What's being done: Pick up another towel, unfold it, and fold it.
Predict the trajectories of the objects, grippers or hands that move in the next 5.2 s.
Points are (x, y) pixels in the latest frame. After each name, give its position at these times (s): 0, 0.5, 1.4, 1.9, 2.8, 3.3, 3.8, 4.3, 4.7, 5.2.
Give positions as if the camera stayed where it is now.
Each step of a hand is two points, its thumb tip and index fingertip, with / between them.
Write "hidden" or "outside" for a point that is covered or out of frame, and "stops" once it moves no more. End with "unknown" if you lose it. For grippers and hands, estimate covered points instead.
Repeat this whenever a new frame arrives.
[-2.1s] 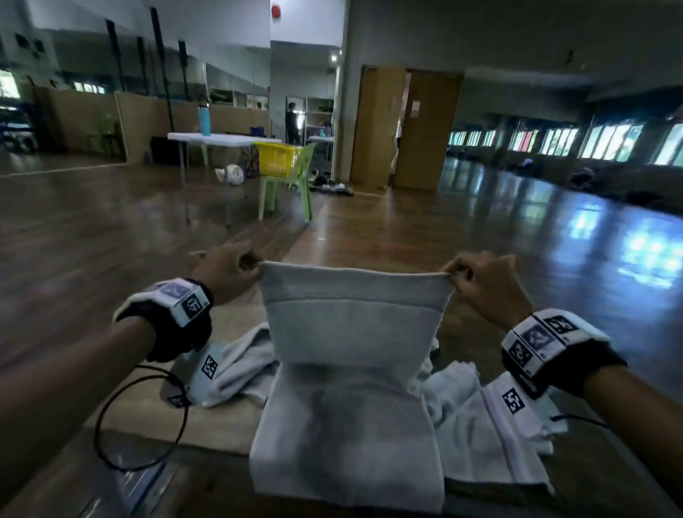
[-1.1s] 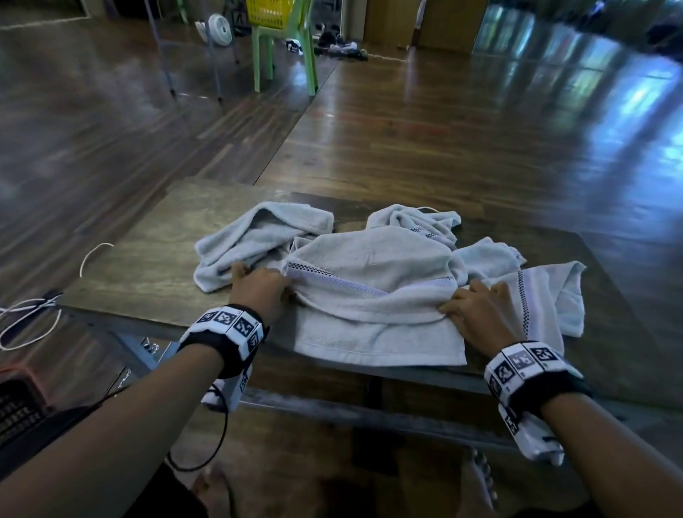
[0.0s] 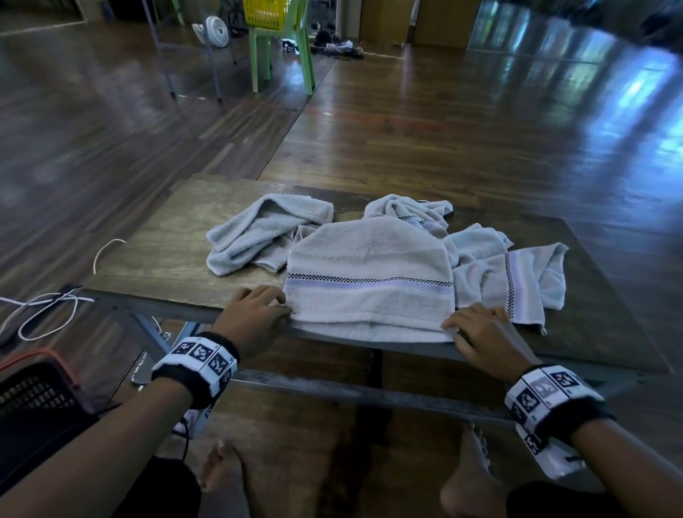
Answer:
white towel with checkered stripe: (369, 280) (370, 280) (381, 261) (400, 262) (364, 304) (371, 285) (367, 290) (366, 288) (366, 294) (370, 294)
left hand: (277, 334)/(285, 318) (279, 333)/(284, 322) (278, 275)/(279, 275) (239, 107)/(244, 107) (271, 314)/(270, 317) (289, 282)/(294, 284) (278, 303)/(281, 307) (272, 303)/(280, 298) (265, 339)/(273, 313) (278, 295)/(284, 281)
right hand: (455, 338)/(447, 331) (461, 331)/(456, 324) (488, 301)/(484, 289) (604, 147)/(603, 126) (457, 346)/(448, 334) (453, 311)/(448, 305) (456, 338)/(449, 327) (449, 345)/(442, 327) (457, 354)/(449, 338) (465, 321)/(459, 305)

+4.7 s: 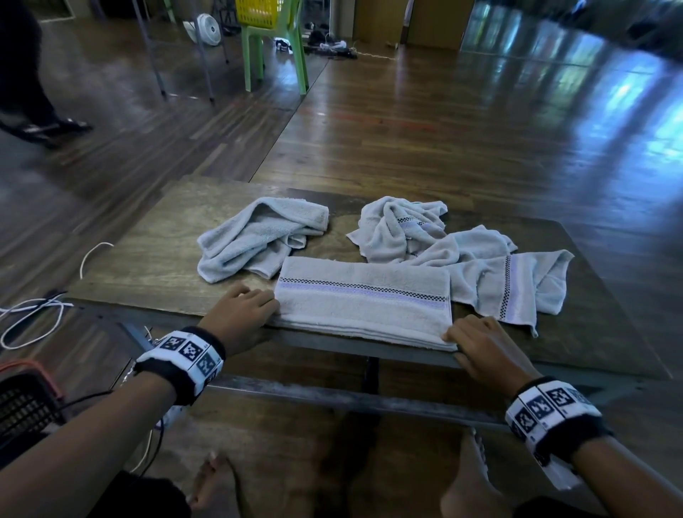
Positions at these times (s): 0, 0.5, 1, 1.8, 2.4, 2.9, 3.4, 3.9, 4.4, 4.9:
white towel with checkered stripe: (364, 301) (368, 303) (363, 323) (360, 320) (349, 317) (330, 298) (317, 294) (315, 296) (348, 294) (352, 288)
left hand: (260, 349)/(267, 322) (273, 305)/(280, 290) (270, 282)/(276, 279) (351, 312)/(341, 284) (330, 312)/(312, 281) (313, 296)/(305, 271) (383, 375)/(385, 344) (370, 376)/(375, 345) (415, 348)/(428, 326) (381, 315)/(381, 300)
right hand: (458, 363)/(449, 346) (466, 330)/(460, 314) (463, 295)/(456, 295) (375, 317)/(380, 290) (397, 324)/(403, 314) (402, 282)/(399, 276) (412, 288)/(414, 283) (405, 297)/(413, 304) (439, 267)/(435, 260) (442, 273)/(434, 256)

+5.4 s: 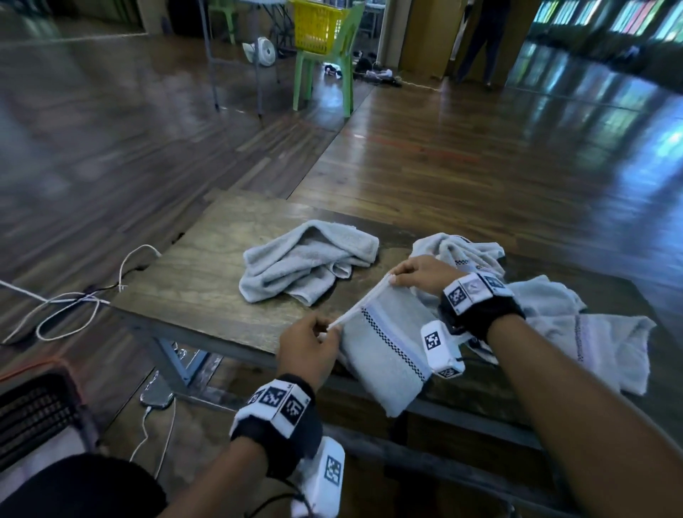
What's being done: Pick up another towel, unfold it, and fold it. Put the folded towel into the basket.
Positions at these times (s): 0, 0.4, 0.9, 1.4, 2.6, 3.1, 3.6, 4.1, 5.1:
white towel with checkered stripe: (386, 342) (380, 348) (401, 376) (413, 394) (422, 384) (422, 372) (416, 373) (425, 374) (362, 314)
left hand: (337, 324)/(335, 331) (329, 325)/(323, 333) (349, 325)/(352, 327) (387, 339)/(386, 339) (404, 360)/(397, 356) (412, 349)/(398, 315) (377, 338)/(365, 334) (388, 345)/(379, 353) (258, 286)/(271, 269)
right hand: (388, 280)/(387, 279) (379, 288)/(379, 288) (422, 326)/(420, 326) (450, 355)/(451, 346) (444, 356)/(442, 343) (440, 358)/(448, 331) (452, 365)/(461, 386) (463, 363)/(462, 375) (460, 280)/(432, 269)

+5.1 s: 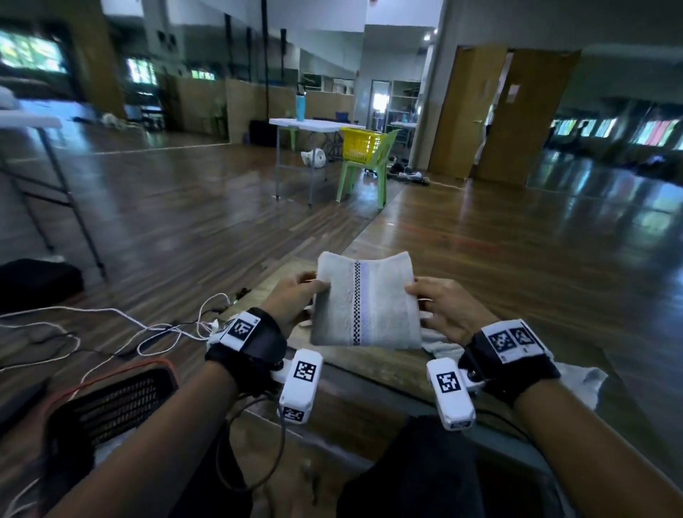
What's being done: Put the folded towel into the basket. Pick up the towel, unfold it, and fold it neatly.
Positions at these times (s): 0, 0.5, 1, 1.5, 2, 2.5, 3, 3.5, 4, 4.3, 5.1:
white towel with checkered stripe: (366, 301) (188, 329) (116, 409) (121, 444) (124, 439) (125, 443) (126, 445) (130, 436) stops
white towel with checkered stripe: (440, 344) (440, 344) (440, 344) (440, 344) (440, 344) (440, 344) (440, 344) (440, 344) (440, 344) (440, 344) (338, 295)
left hand: (326, 284)/(332, 278) (130, 327)/(136, 313) (67, 426)/(81, 412) (90, 461)/(97, 462) (94, 452)/(98, 449) (96, 459)/(93, 458) (118, 454)/(102, 445) (114, 459)/(105, 459) (116, 348)/(109, 351) (183, 303)/(174, 305) (323, 310)/(319, 312)
right hand: (405, 288)/(397, 286) (230, 300)/(223, 300) (156, 384)/(149, 386) (149, 425)/(149, 430) (147, 423)/(150, 427) (153, 426)/(158, 423) (136, 445)/(144, 422) (139, 456)/(147, 446) (157, 353)/(175, 357) (237, 309)/(246, 309) (359, 317)/(361, 320)

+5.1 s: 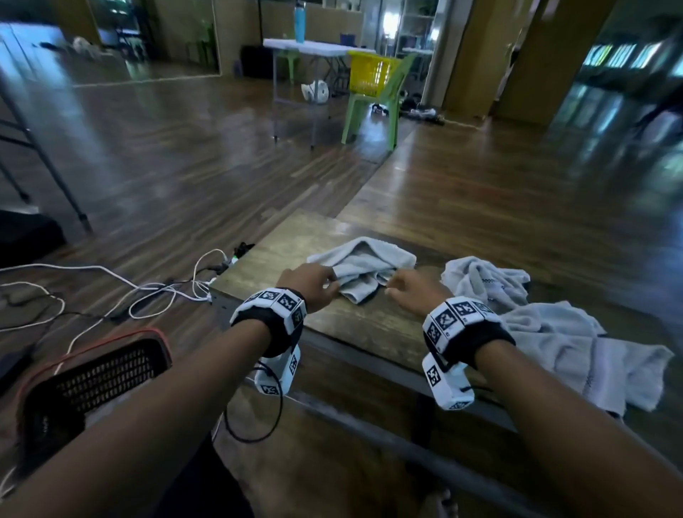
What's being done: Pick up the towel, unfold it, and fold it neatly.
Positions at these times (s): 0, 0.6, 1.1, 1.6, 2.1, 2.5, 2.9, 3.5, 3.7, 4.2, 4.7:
white towel with checkered stripe: (361, 265) (361, 268) (397, 316) (391, 326) (386, 310) (420, 285) (446, 259) (548, 103) (612, 19) (514, 125) (467, 232)
left hand: (338, 281)/(334, 282) (338, 301)/(339, 288) (372, 333)/(363, 339) (363, 325)/(358, 326) (350, 269)/(350, 264) (398, 227)/(401, 222) (426, 138)/(415, 135) outside unknown
right hand: (386, 290)/(387, 294) (360, 302)/(357, 295) (420, 338)/(417, 345) (404, 292)/(390, 272) (411, 250)/(413, 254) (479, 209)/(479, 212) (611, 207)/(614, 212) unknown

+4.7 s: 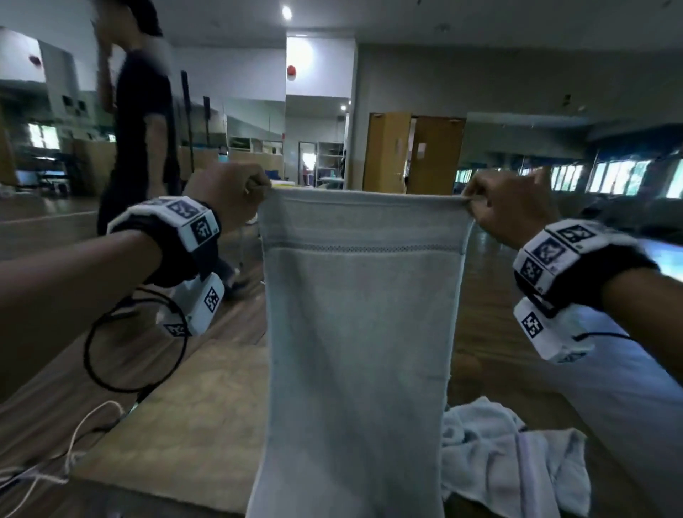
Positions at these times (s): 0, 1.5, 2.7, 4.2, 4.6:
white towel with checkered stripe: (357, 358) (352, 467) (351, 457) (359, 504) (361, 493)
left hand: (258, 189)/(266, 189) outside/(262, 515) (260, 503)/(256, 500) outside (275, 513)/(280, 502)
right hand: (467, 194)/(465, 193) outside outside/(452, 517) outside outside

